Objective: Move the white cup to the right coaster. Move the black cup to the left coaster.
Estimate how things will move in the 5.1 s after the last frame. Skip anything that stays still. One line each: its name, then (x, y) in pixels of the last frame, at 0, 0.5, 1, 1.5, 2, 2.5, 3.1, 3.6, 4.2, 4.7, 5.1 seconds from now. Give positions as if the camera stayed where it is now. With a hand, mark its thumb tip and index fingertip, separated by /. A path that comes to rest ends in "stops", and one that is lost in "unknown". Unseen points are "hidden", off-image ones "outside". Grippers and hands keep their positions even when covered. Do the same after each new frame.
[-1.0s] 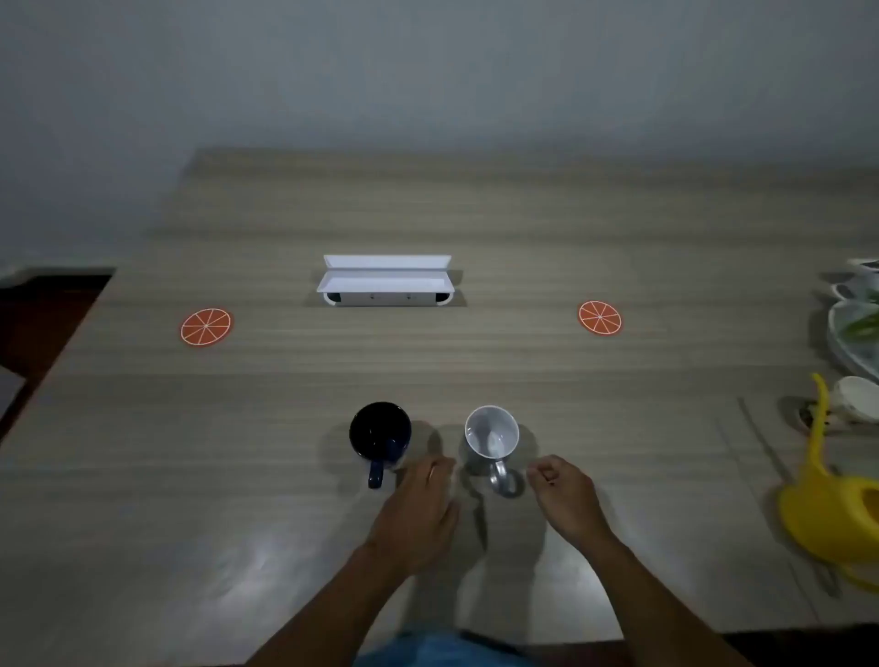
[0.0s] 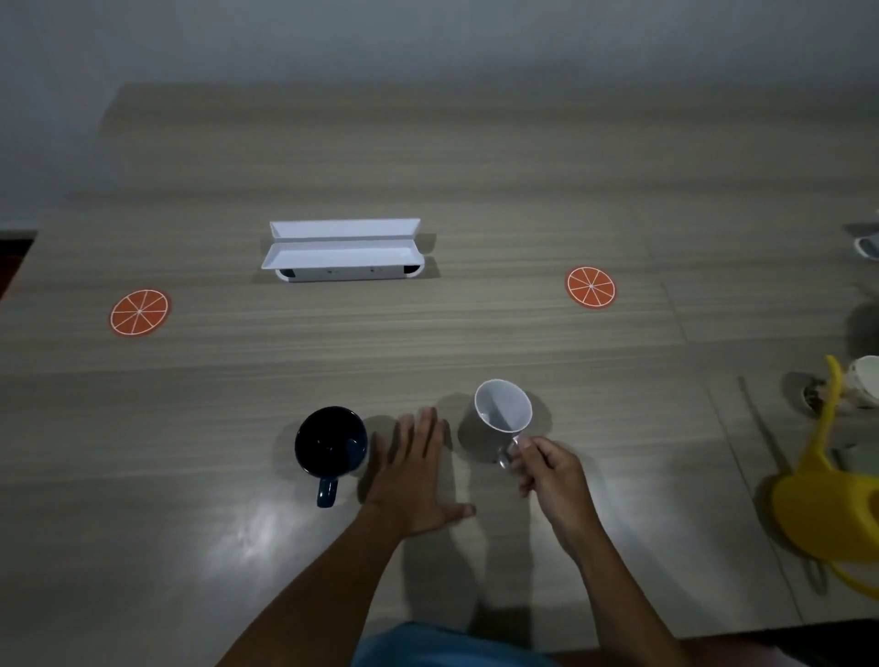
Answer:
white cup: (501, 414) (563, 351) (576, 304) (609, 262) (603, 255) (607, 260) (608, 264) stops
left hand: (477, 507)/(439, 415) (498, 437)/(471, 346) (495, 437)/(479, 343) (497, 437)/(478, 344) (497, 435)/(477, 342) (498, 435)/(477, 341) (499, 434)/(477, 340) (499, 434)/(478, 341) (497, 436)/(477, 341) (461, 473)/(442, 415) (378, 539)/(367, 493)
right hand: (522, 441)/(510, 459) (571, 380)/(557, 391) (582, 332)/(569, 338) (614, 289)/(603, 293) (611, 278)/(598, 282) (618, 280)/(602, 288) (576, 278)/(628, 267) (578, 272)/(625, 264) (569, 322)/(612, 314) (509, 464)/(525, 427) (448, 526)/(463, 476)

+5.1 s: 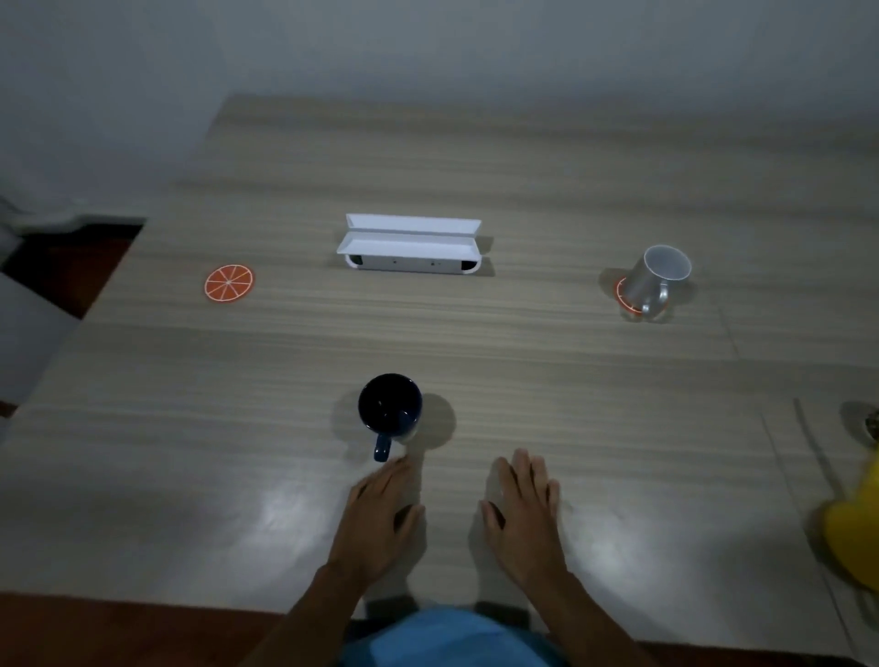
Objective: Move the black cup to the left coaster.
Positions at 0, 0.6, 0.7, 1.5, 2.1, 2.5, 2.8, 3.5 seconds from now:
black cup: (390, 407) (392, 406) (392, 405) (331, 376) (201, 287) (197, 258) (209, 253) (207, 255)
left hand: (422, 501)/(413, 459) (389, 454)/(380, 446) (385, 449)/(384, 445) (297, 405)/(304, 400) (183, 311)/(186, 308) (183, 283)/(187, 282) (195, 279)/(197, 279) (196, 276)/(199, 277)
right hand: (488, 497)/(503, 457) (427, 503)/(460, 447) (427, 503)/(461, 447) (365, 461)/(400, 406) (265, 397)/(302, 348) stops

